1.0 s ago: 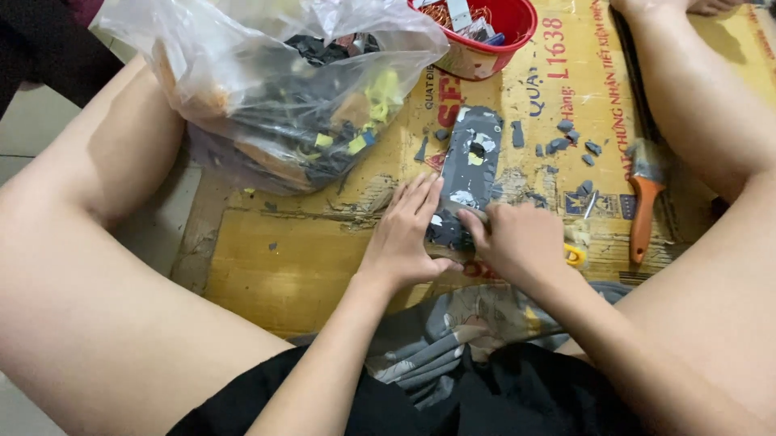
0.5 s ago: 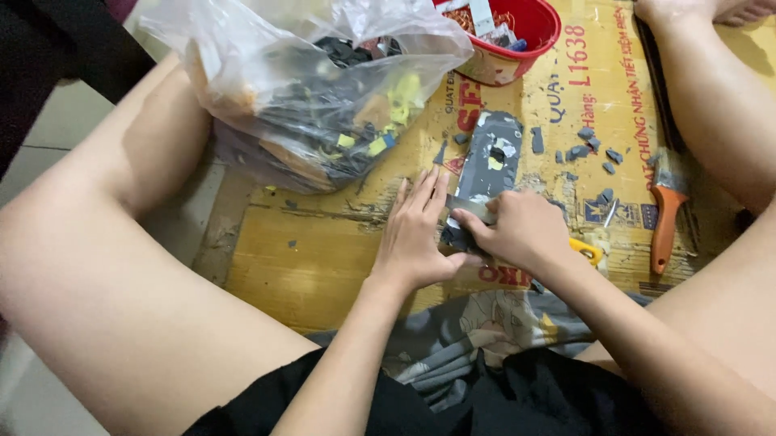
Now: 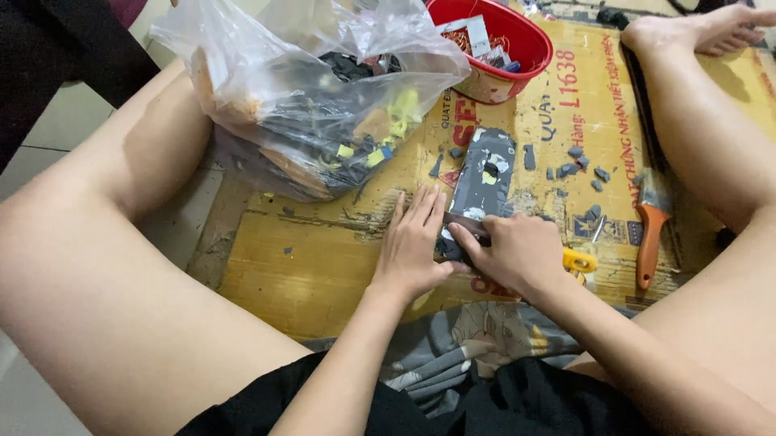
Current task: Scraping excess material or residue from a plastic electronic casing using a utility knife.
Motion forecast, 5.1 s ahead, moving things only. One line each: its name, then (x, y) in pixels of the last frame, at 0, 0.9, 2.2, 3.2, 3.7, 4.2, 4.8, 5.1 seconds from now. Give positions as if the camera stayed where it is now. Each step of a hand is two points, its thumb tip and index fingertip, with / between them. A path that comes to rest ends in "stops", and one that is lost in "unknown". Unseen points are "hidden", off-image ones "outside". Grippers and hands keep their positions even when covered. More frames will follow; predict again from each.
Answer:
yellow-handled knife: (509, 239) (511, 246) hidden (473, 244) (458, 238) (511, 197) (471, 240) (459, 236)
left hand: (461, 271)/(443, 194) (494, 272)/(460, 182) (481, 257)/(435, 214) (451, 252)/(410, 217) (455, 251)/(416, 230) (455, 254)/(406, 210) (458, 252)/(412, 230) (459, 253)/(415, 239)
right hand: (456, 224)/(494, 249) (467, 240)/(496, 262) (528, 216)/(531, 218) (474, 255)/(487, 254) (455, 245)/(455, 225) (502, 199)/(500, 184) (467, 247)/(467, 206) (453, 241)/(447, 206)

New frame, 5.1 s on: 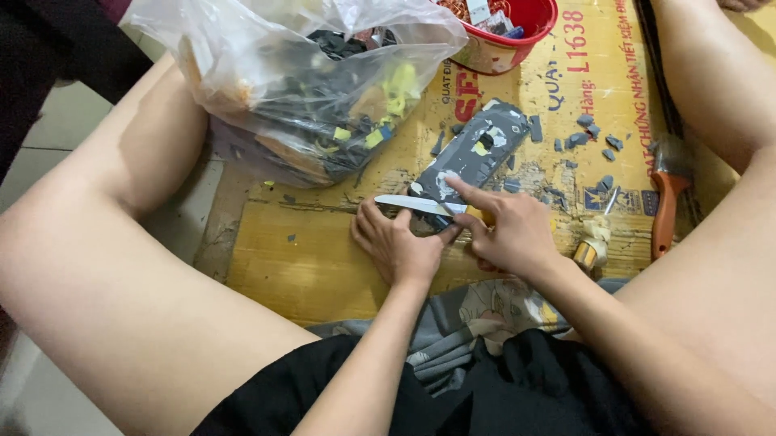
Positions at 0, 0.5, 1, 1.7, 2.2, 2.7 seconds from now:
yellow-handled knife: (463, 212) (449, 209) (452, 208) (556, 168) (567, 204) (574, 184)
left hand: (464, 229)/(419, 216) (457, 227)/(418, 217) (458, 228)/(420, 217) (422, 254)/(397, 231) (385, 301)/(381, 291) (455, 300)/(452, 287)
right hand: (457, 217)/(450, 182) (451, 213)/(435, 196) (456, 213)/(442, 199) (548, 198)/(560, 202) (554, 222)/(563, 235) (567, 208)/(569, 226)

